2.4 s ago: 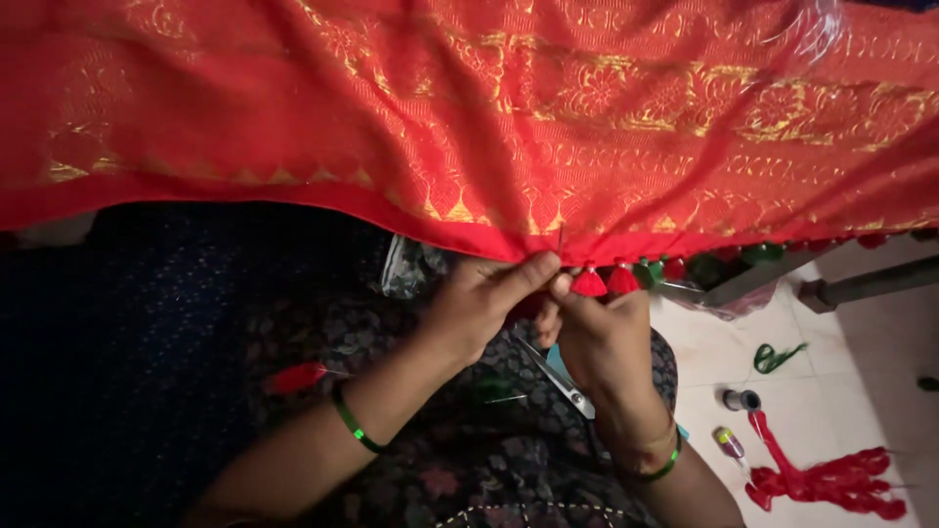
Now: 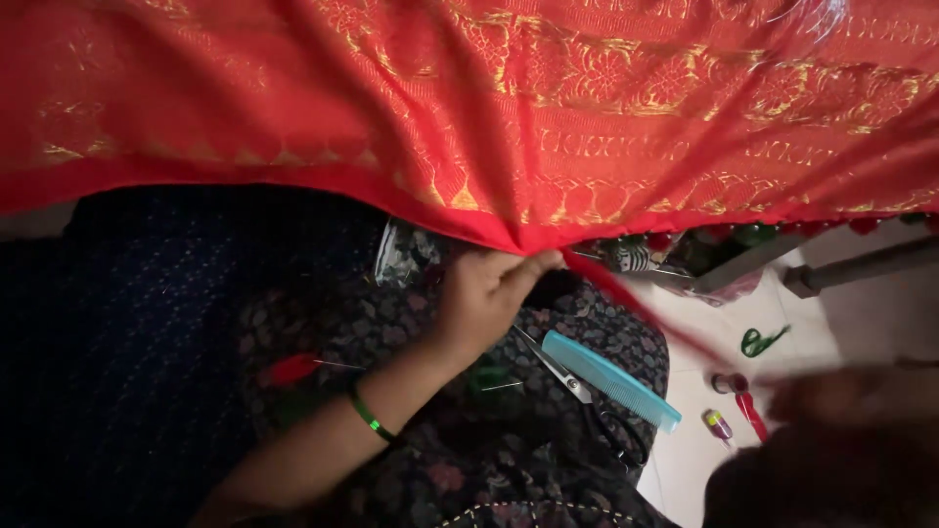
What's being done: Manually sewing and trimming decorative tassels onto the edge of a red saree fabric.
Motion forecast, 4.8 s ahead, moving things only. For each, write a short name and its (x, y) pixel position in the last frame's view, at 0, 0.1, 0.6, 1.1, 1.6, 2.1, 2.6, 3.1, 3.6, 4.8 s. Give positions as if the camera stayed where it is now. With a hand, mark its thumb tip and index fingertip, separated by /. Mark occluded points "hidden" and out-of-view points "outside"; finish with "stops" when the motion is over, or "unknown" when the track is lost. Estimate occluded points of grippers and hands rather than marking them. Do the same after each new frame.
red saree with gold pattern: (491, 117) (498, 123) (482, 111) (506, 111) (499, 167) (510, 164) (518, 138) (520, 112) (508, 113) (509, 100)
red tassel thread bundle with needle: hidden (619, 347) (537, 317) (534, 251) (541, 246) (513, 251) (493, 296) (536, 246) hidden (524, 248)
light blue comb: (610, 380) (610, 380) (610, 380) (610, 380) (610, 380) (596, 342) (608, 336) (652, 296) (653, 272) (637, 285)
left hand: (535, 247)/(554, 244) (533, 266)/(553, 251) (509, 255)/(514, 238) (522, 248)/(540, 243) (544, 216)/(543, 204) (543, 210)/(546, 193) (545, 214)/(554, 216) (544, 211)/(550, 205) (536, 213)/(544, 211) (530, 210)/(538, 207)

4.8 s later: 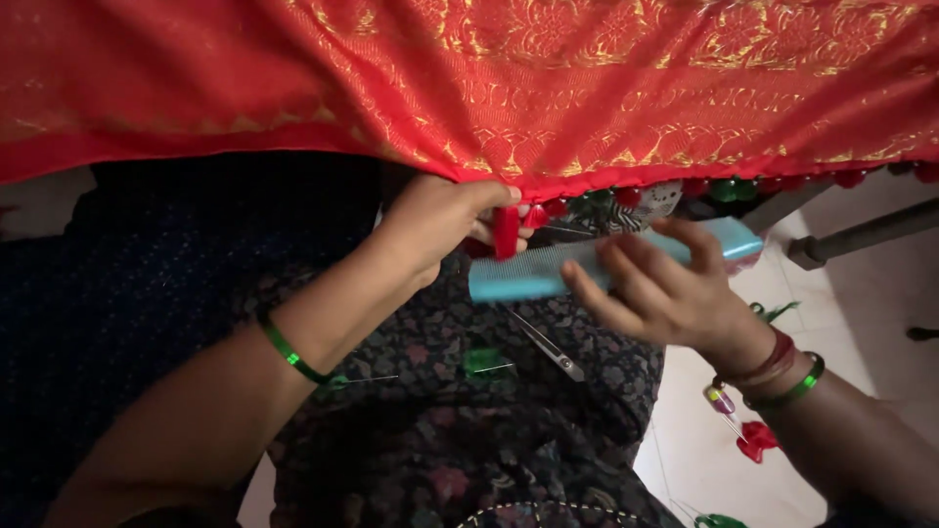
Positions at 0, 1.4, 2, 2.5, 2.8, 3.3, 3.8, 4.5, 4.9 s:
red saree with gold pattern: (484, 85) (488, 86) (497, 92) (483, 93) (478, 97) (475, 99) (464, 113) (435, 114) (446, 114)
red tassel thread bundle with needle: (506, 235) (503, 310) hidden hidden hidden (507, 288) (525, 272) (511, 258) hidden
light blue comb: (613, 261) (574, 382) stops
thin silver thread: hidden hidden hidden hidden (755, 176) (698, 207) (647, 235) (529, 296) (496, 367)
left hand: (510, 195)/(519, 193) (524, 250)/(515, 234) (523, 255)/(518, 234) (521, 256)/(534, 257) (524, 261)/(528, 238) (524, 254)/(529, 247) (516, 251)/(534, 256) (493, 240)/(509, 243) (507, 252)/(524, 255)
right hand: (593, 270)/(564, 265) (538, 230)/(528, 234) (545, 232)/(536, 215) (535, 280)/(519, 295) (762, 189)/(752, 190) (832, 83)/(835, 81) (570, 333)/(567, 330) (869, 337)/(858, 321) (510, 334)/(488, 285)

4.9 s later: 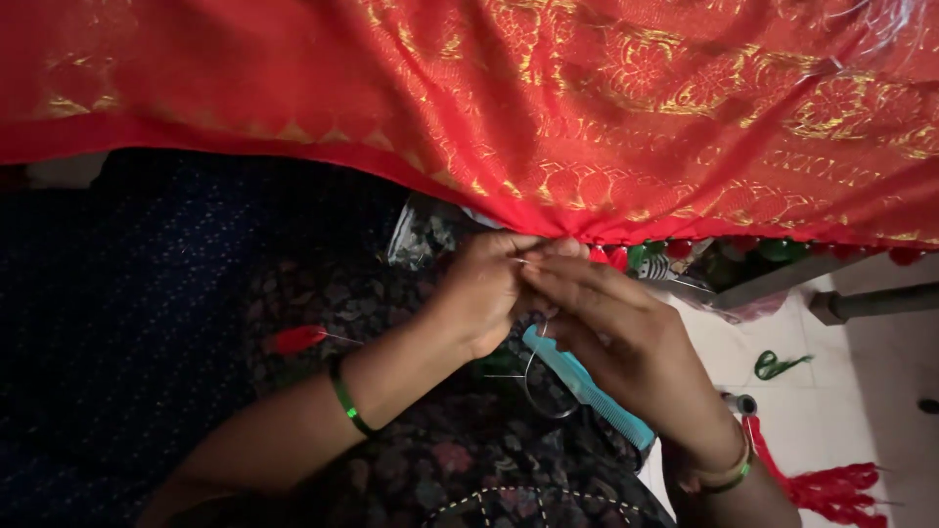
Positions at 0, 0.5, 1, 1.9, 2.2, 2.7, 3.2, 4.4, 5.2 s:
red saree with gold pattern: (514, 100) (519, 101) (526, 99) (476, 63) (500, 78) (506, 80) (518, 83) (551, 82) (549, 82)
red tassel thread bundle with needle: hidden hidden hidden hidden (526, 277) (518, 279) (510, 281) (555, 242) (537, 246)
thin silver thread: (533, 359) (565, 306) (608, 282) hidden hidden (556, 248) (553, 245) (559, 235) (545, 220)
left hand: (554, 247)/(569, 252) (559, 235)/(575, 246) (575, 264)/(573, 266) (536, 229)/(538, 215) (541, 245)/(546, 243) (541, 240)/(529, 235) (539, 246)/(543, 241) (557, 246)/(541, 239) (530, 218)/(516, 212)
right hand: (554, 327)/(541, 275) (635, 346)/(640, 290) (650, 307)/(639, 275) (540, 202)/(541, 184) (557, 255)/(565, 233) (541, 232)/(517, 203) (589, 260)/(581, 240) (578, 231)/(565, 233) (573, 234)/(565, 228)

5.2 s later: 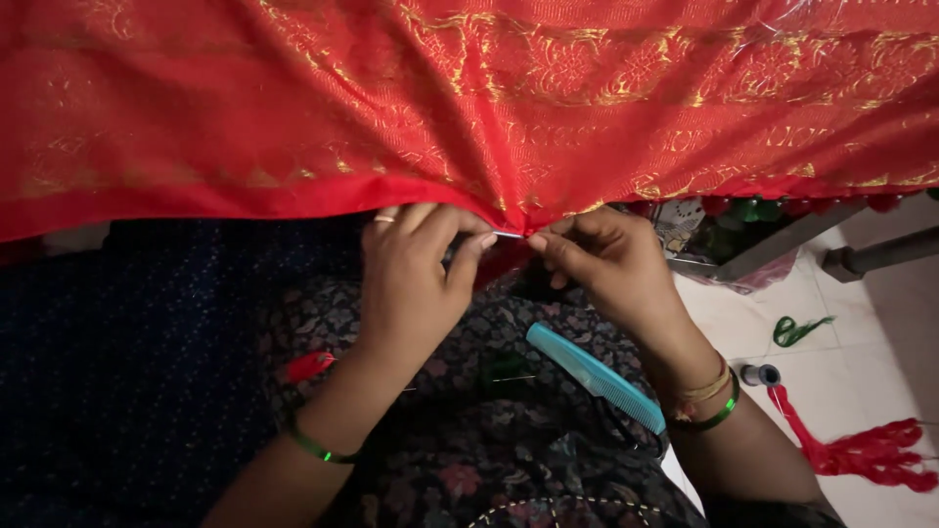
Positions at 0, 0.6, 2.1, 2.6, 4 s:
thin silver thread: (509, 235) (510, 239) (538, 260) (528, 261) (523, 267)
left hand: (491, 236)/(477, 232) (486, 223)/(491, 226) (526, 266)/(526, 256) (518, 270)/(517, 260) (516, 271)/(514, 268)
right hand: (541, 243)/(534, 238) (534, 242)/(531, 244) (566, 282)/(553, 260) (546, 286)/(546, 254) (537, 275)/(535, 251)

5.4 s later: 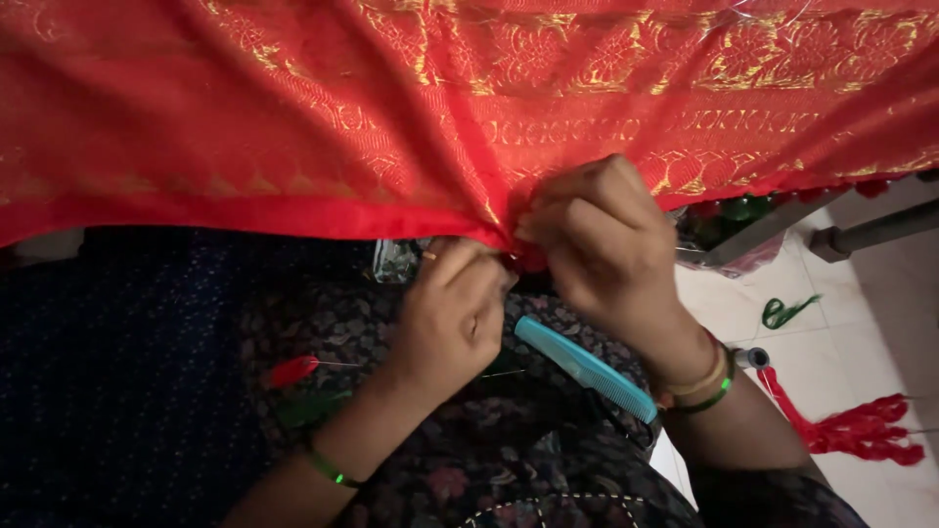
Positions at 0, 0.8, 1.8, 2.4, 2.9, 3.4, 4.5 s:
red saree with gold pattern: (477, 114) (472, 93) (449, 96) (424, 111) (433, 101) (458, 104) (465, 100)
thin silver thread: (512, 257) (514, 247) (517, 255) (457, 237) (498, 242) (526, 247) (522, 250)
left hand: (497, 280)/(500, 276) (483, 252)/(501, 220) (504, 258)/(503, 252) (476, 250)/(475, 251) (475, 251)/(467, 249) (494, 258)/(485, 253) (503, 264)/(497, 255)
right hand: (539, 232)/(533, 224) (538, 265)/(538, 246) (532, 282)/(525, 258) (495, 254)/(477, 232) (527, 247)/(532, 228) (558, 247)/(563, 230) (540, 257)/(547, 251)

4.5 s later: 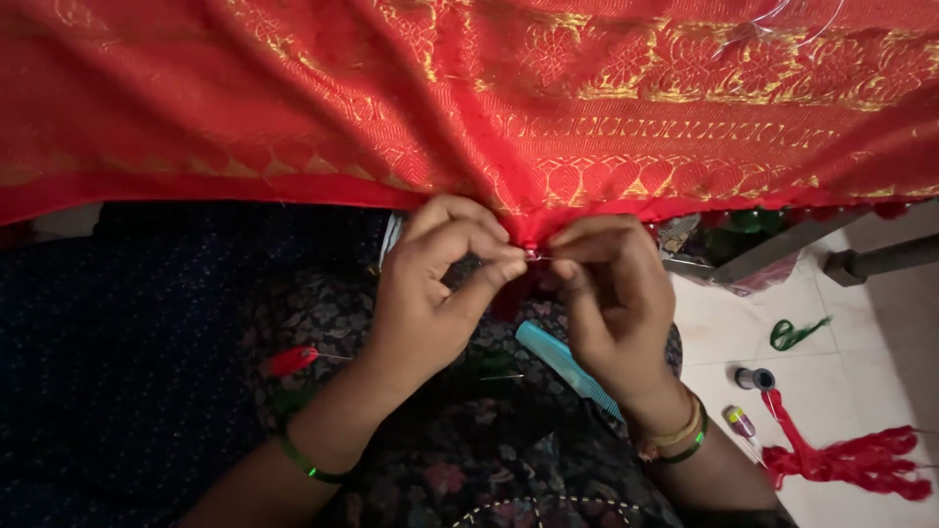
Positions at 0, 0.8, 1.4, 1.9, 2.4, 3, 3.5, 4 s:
red saree with gold pattern: (491, 106) (467, 100) (462, 107) (460, 112) (460, 113) (475, 112) (482, 109) (502, 163)
red tassel thread bundle with needle: (514, 293) (514, 293) (514, 293) (514, 293) (514, 293) (514, 293) (518, 261) (503, 260)
thin silver thread: (538, 257) (523, 249) (511, 261) (520, 260) (521, 269) (522, 268) (521, 264) (512, 260)
left hand: (520, 270)/(514, 261) (488, 254)/(480, 255) (488, 268)/(480, 269) (483, 270)/(475, 270) (490, 271)/(496, 269) (494, 269)/(485, 269) (511, 279)/(511, 270) (502, 284)/(496, 280)
right hand: (556, 265)/(564, 259) (586, 247)/(576, 242) (546, 268)/(532, 252) (563, 272)/(573, 244) (541, 273)/(544, 260) (549, 287)/(554, 274) (524, 295)/(528, 282) (625, 407)/(625, 392)

